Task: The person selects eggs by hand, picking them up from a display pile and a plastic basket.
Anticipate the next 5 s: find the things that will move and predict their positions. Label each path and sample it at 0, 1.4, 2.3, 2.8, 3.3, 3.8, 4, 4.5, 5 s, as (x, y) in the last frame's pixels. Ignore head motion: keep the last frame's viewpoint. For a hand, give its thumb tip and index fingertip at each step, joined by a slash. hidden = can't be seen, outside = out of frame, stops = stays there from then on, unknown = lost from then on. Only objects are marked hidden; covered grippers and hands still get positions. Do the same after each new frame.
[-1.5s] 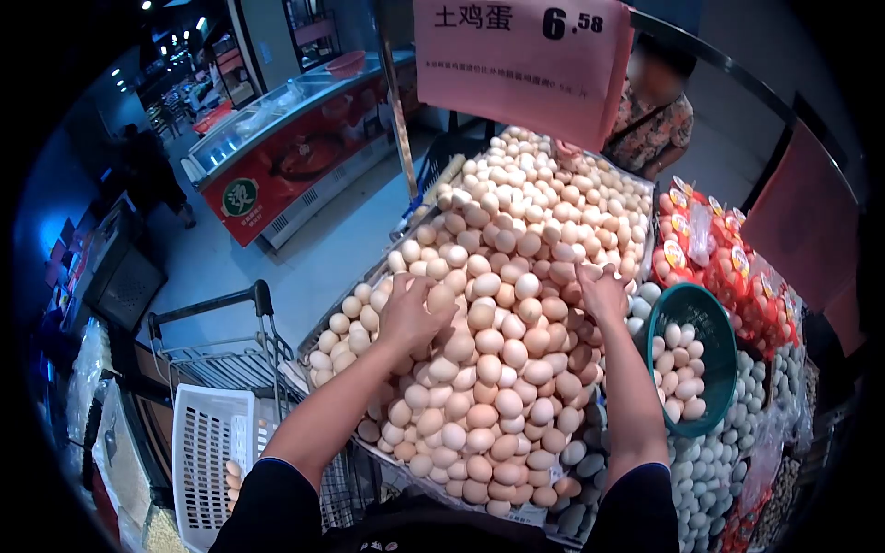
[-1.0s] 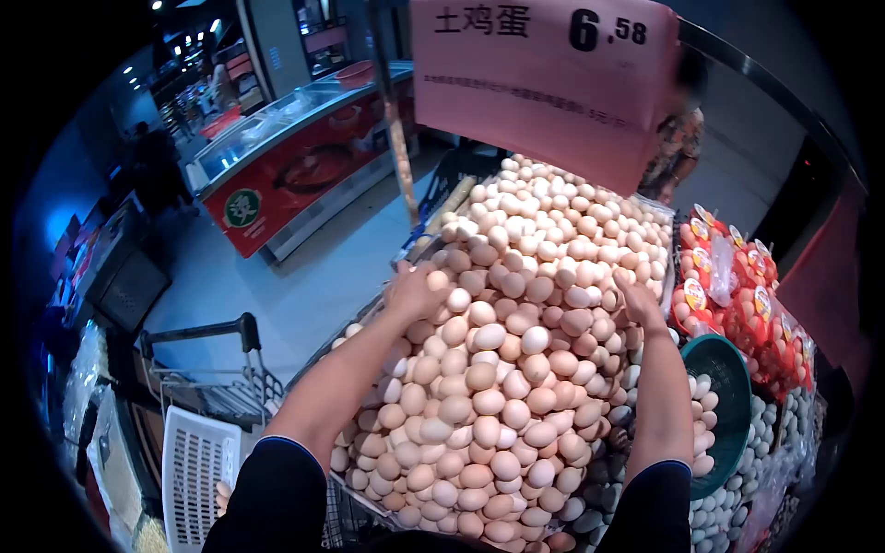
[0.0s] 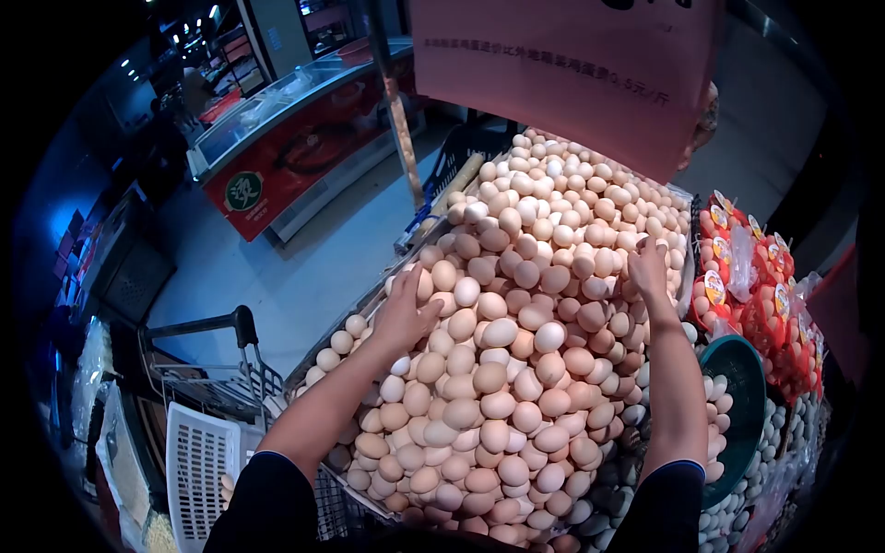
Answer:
three brown eggs: hidden (216, 491) (235, 487) (238, 485) (195, 468) (167, 496) (201, 495) (474, 510) (442, 330)
three pale eggs: hidden hidden (257, 513) (258, 512) (240, 507) (219, 491) (308, 526) (578, 551) (632, 343)
left hand: (441, 303)/(417, 265) (234, 513)/(215, 490) (244, 498)/(238, 492) (245, 487)/(237, 482) (193, 469)/(200, 468) (149, 474)/(157, 479) (177, 460)/(195, 478) (489, 531)/(477, 507) (476, 345)/(446, 322)
right hand: (636, 255)/(645, 243) (317, 412)/(314, 405) (264, 520)/(254, 503) (265, 527)/(261, 516) (229, 513)/(247, 507) (216, 453)/(204, 480) (321, 486)/(289, 510) (607, 528)/(584, 528) (616, 340)/(633, 339)

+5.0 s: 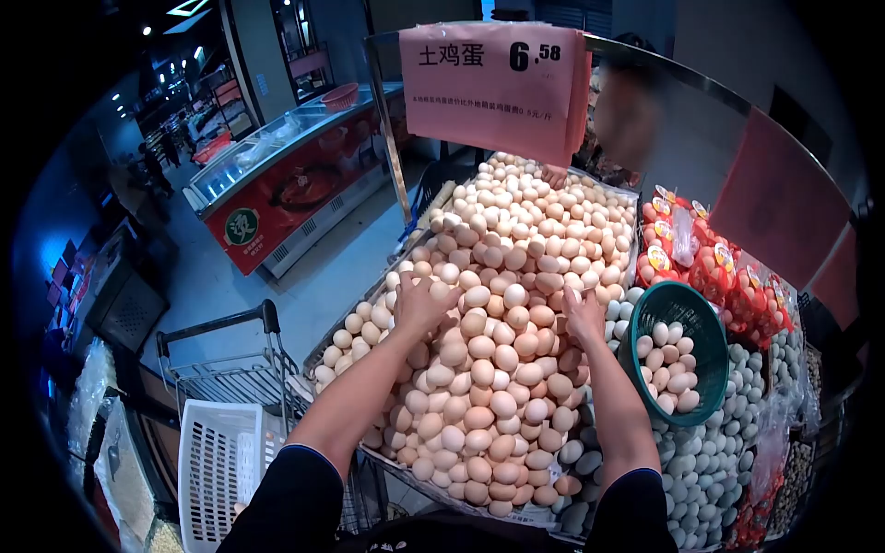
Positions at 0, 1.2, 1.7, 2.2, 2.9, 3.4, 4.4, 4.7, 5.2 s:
handful of brown and pale eggs: hidden hidden hidden hidden (243, 502) (246, 506) (312, 364) (497, 223) (517, 215)
handful of tan eggs: hidden hidden hidden hidden hidden (261, 518) (442, 409) (578, 260) (569, 217)
left hand: (459, 293)/(436, 285) (357, 337)/(344, 317) (226, 518)/(213, 514) (258, 516)/(250, 508) (255, 506)/(246, 498) (258, 509)/(247, 502) (292, 327)/(325, 324) (512, 229)/(503, 221) (528, 236)/(525, 218)
right hand: (564, 289)/(582, 293) (539, 227)/(541, 223) (500, 210)/(508, 200) (233, 443)/(231, 438) (288, 521)/(300, 512) (252, 522)/(265, 525) (434, 382)/(426, 400) (570, 256)/(574, 265) (556, 221)/(574, 213)

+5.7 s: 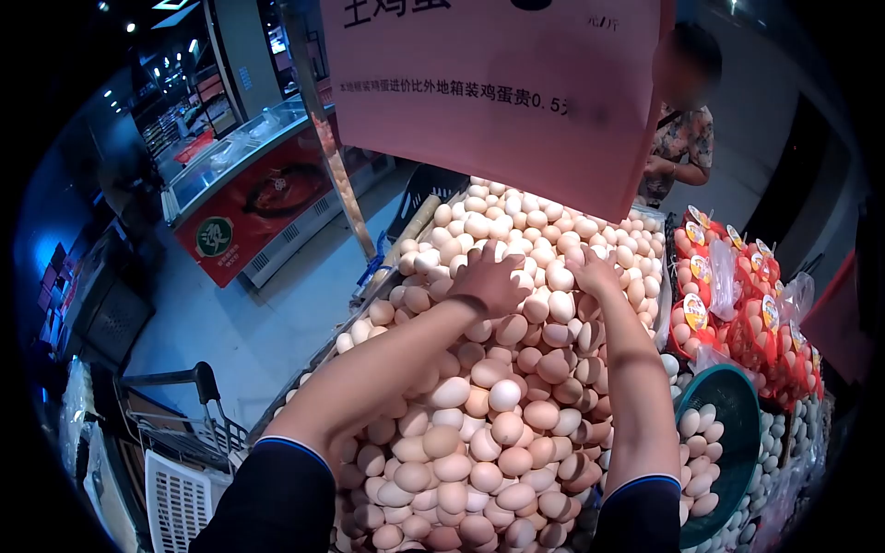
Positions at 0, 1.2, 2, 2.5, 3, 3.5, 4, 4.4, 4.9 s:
left hand: (522, 292)/(517, 263) outside/(175, 552) unknown
right hand: (565, 264)/(584, 246) (582, 255)/(595, 255) unknown

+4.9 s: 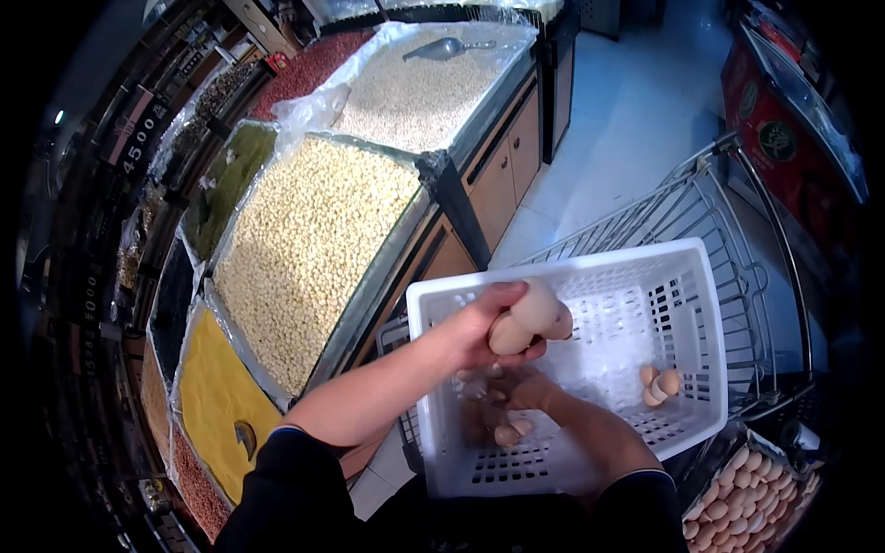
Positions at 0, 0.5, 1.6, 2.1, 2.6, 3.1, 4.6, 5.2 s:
three tan and cream eggs: (531, 318) (560, 380) hidden hidden hidden hidden hidden hidden
three pale eggs: (506, 390) (648, 422) hidden hidden hidden hidden hidden hidden
left hand: (522, 282)/(551, 318) (512, 298)/(580, 374) unknown
right hand: (495, 403)/(487, 383) (684, 376)/(650, 391) unknown

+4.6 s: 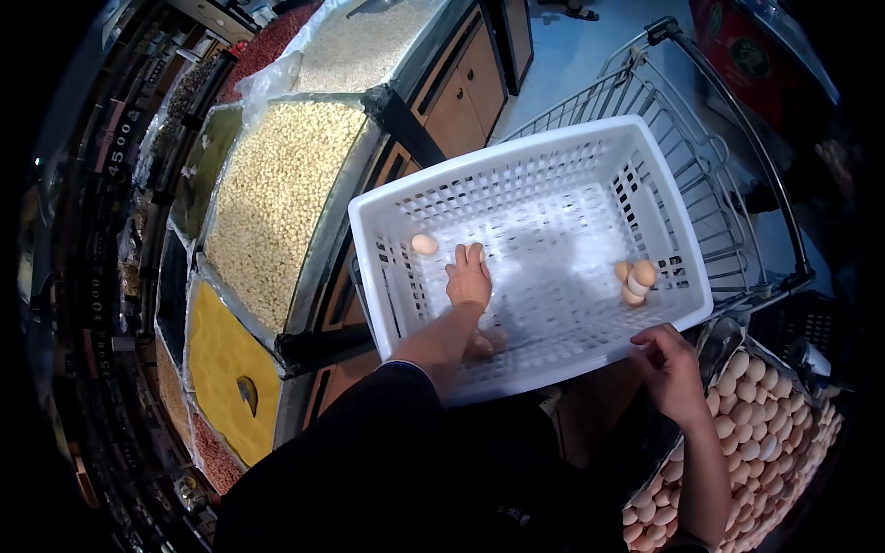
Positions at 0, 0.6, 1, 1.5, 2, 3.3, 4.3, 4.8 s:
two tan eggs: hidden (506, 282) (501, 259) (424, 235) (409, 234) (498, 239) (782, 509) (784, 496)
left hand: (485, 265)/(479, 244) (509, 296)/(520, 281) (505, 268)/(506, 244) (410, 205)/(435, 195) (404, 216)/(414, 201) (489, 206)/(520, 175) (773, 514)/(781, 510) (781, 506)/(788, 489)
right hand: (635, 355)/(640, 343) (622, 352)/(629, 337) (585, 339)/(594, 313) (499, 290)/(512, 266) (495, 333)/(492, 321) (779, 353)/(731, 345) outside (758, 522)/(762, 523)

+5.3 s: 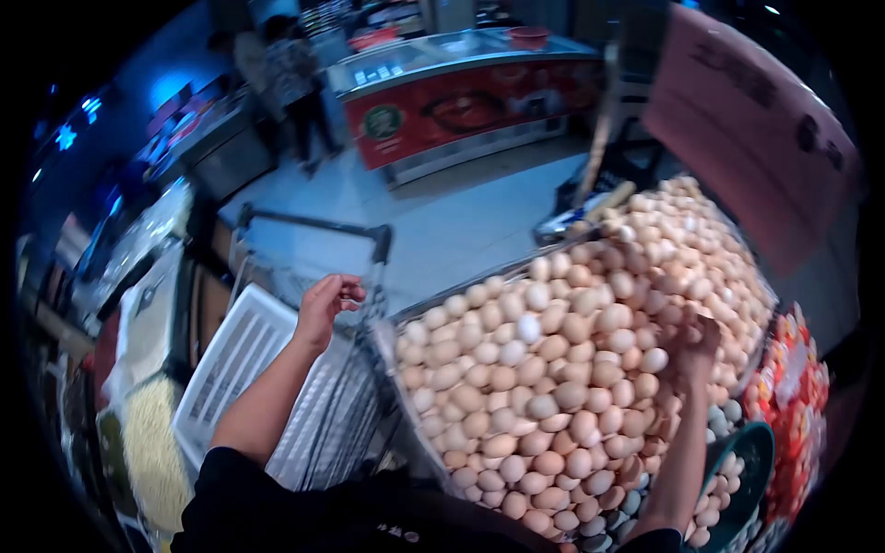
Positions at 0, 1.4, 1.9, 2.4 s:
three cream and tan eggs: hidden (266, 422) (172, 471) (174, 474)
left hand: (335, 276)/(356, 280) (259, 405)/(268, 411) (141, 461)/(148, 445) (142, 464)/(150, 448)
right hand: (689, 327)/(700, 318) (337, 372)/(343, 377) (235, 445)/(223, 427) (243, 437)/(233, 426)

